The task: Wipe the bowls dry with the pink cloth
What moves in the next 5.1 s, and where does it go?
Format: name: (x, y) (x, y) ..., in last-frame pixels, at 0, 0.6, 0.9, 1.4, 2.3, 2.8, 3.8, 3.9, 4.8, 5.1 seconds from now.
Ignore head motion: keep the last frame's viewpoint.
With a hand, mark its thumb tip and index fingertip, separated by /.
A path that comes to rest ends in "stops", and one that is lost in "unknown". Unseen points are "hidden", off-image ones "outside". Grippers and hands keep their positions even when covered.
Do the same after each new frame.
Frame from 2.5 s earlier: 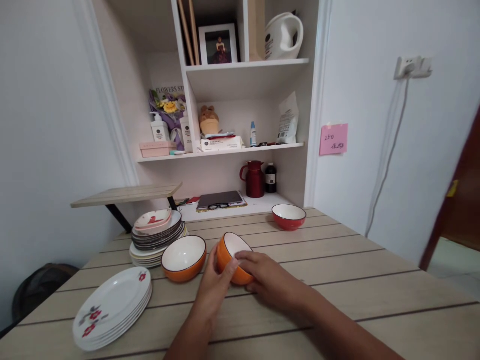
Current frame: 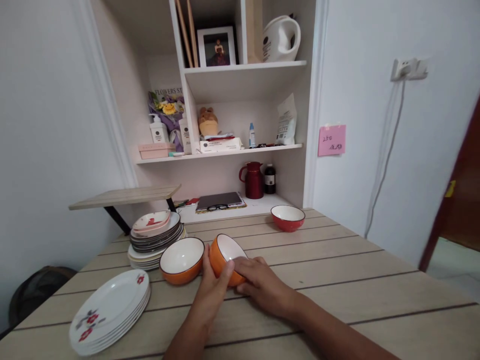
right hand: (242, 291)/(225, 277) (248, 296)/(230, 278) (251, 286)/(230, 274) (234, 295)/(222, 280) (246, 292)/(233, 280) (241, 291)/(225, 277) (237, 292)/(226, 279) (234, 287)/(227, 279) (240, 289)/(231, 281) (230, 297)/(228, 286)

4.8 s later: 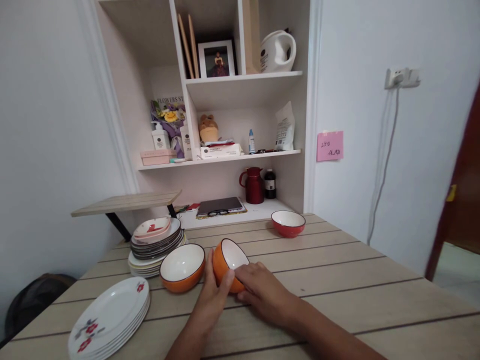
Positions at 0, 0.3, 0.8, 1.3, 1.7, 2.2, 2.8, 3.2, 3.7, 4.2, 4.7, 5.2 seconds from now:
pink cloth: hidden hidden (241, 286) (244, 280) (246, 283) (244, 285) (245, 281) (248, 284) (243, 283) (251, 285) stops
left hand: (228, 265)/(212, 251) (233, 267)/(218, 251) (228, 263)/(217, 252) (228, 263)/(211, 251) (228, 264)/(212, 252) (228, 265)/(211, 252) (229, 266)/(211, 253) (232, 266)/(215, 252) (225, 265)/(211, 253) (240, 276)/(221, 250) (236, 269)/(219, 251) (234, 268)/(218, 252)
right hand: (240, 297)/(232, 289) (231, 306)/(229, 294) (247, 302)/(230, 284) (237, 296)/(223, 278) (246, 298)/(230, 283) (239, 300)/(228, 291) (236, 298)/(232, 292) (250, 300)/(233, 289) (238, 300)/(229, 289) (249, 311)/(240, 293) (242, 310)/(232, 281) (252, 302)/(241, 295)

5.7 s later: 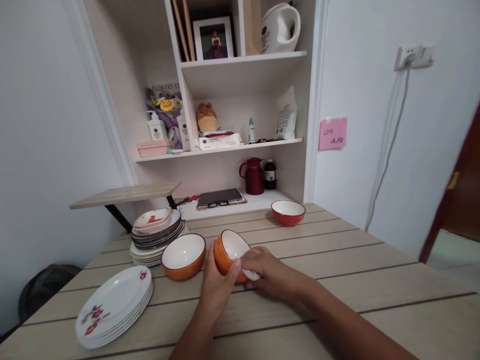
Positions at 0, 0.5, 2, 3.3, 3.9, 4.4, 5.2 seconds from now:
left hand: (235, 256)/(217, 240) (235, 258)/(215, 242) (225, 251)/(213, 242) (232, 256)/(213, 240) (225, 252)/(211, 239) unknown
right hand: (250, 287)/(240, 283) (247, 283)/(239, 280) (248, 287)/(232, 277) (241, 286)/(234, 280) (238, 285)/(227, 271) (239, 279)/(228, 266) (252, 282)/(235, 276)

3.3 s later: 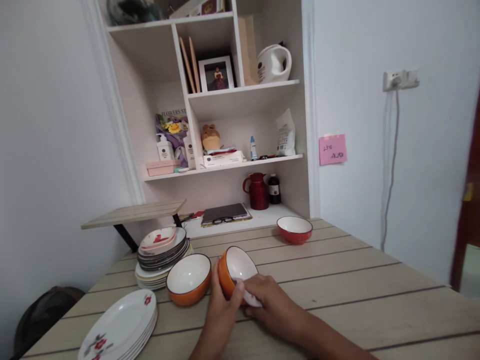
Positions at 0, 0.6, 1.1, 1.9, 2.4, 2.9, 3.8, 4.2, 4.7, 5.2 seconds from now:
pink cloth: (251, 296) (252, 295) (253, 290) (252, 295) (258, 279) (256, 278) (247, 295) (254, 291) (252, 295) (250, 294)
right hand: (250, 314)/(242, 306) (247, 312)/(235, 296) (247, 306)/(235, 290) (261, 309)/(243, 302) (247, 291)/(239, 282) (243, 291)/(240, 281) (249, 313)/(244, 305) (250, 313)/(248, 305) (257, 314)/(242, 302) (247, 316)/(238, 303)

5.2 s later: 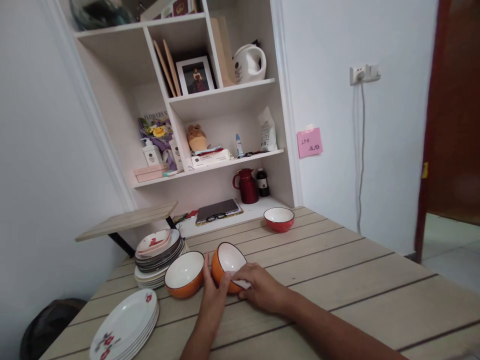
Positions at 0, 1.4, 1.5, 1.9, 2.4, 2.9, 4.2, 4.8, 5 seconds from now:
orange bowl with white interior: (229, 267) (228, 266) (231, 265) (233, 264) (231, 259) (229, 266) (235, 271) (242, 276) (241, 276)
pink cloth: (241, 281) (243, 279) (240, 282) (239, 282) (246, 268) (238, 282) (233, 283) (248, 297) (247, 298)
left hand: (225, 266)/(207, 255) (230, 274)/(212, 255) (229, 274)/(213, 256) (234, 272)/(216, 254) (231, 274)/(216, 254) (227, 271)/(213, 254) (223, 282)/(216, 256) (229, 285)/(226, 256) (229, 277)/(226, 257)
right hand: (240, 300)/(231, 290) (236, 293)/(241, 294) (238, 293)/(235, 294) (243, 296)/(234, 288) (237, 277)/(239, 282) (239, 291)/(234, 296) (234, 305)/(222, 274) (244, 272)/(237, 255) (244, 266)/(237, 258)

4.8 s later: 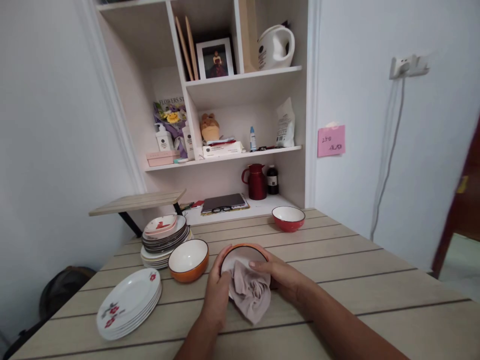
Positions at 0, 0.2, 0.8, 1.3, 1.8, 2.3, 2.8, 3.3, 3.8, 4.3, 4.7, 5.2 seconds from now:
orange bowl with white interior: (245, 268) (244, 268) (257, 247) (244, 255) (246, 253) (250, 257) (242, 255) (255, 261) (250, 250) (255, 255) (252, 255) (246, 249)
pink cloth: (249, 289) (248, 291) (252, 256) (251, 270) (247, 264) (257, 269) (247, 263) (253, 266) (255, 256) (255, 259) (256, 261) (249, 253)
left hand: (231, 275)/(230, 247) (231, 267)/(230, 248) (239, 272)/(229, 245) (237, 273)/(249, 251) (250, 274)/(258, 265) (260, 276)/(266, 269) (253, 271)/(257, 265) (256, 284)/(260, 279) (262, 272)/(268, 259) (254, 271)/(256, 267) (252, 272)/(259, 263) (254, 271)/(259, 260)
right hand: (249, 265)/(242, 247) (248, 259)/(241, 250) (264, 236)/(264, 233) (255, 241)/(256, 234) (252, 248)/(255, 234) (257, 242)/(253, 232) (253, 258)/(248, 235) (260, 247)/(252, 235) (261, 244)/(254, 233) (263, 247)/(255, 230) (260, 247)/(259, 227) (256, 247)/(253, 228)

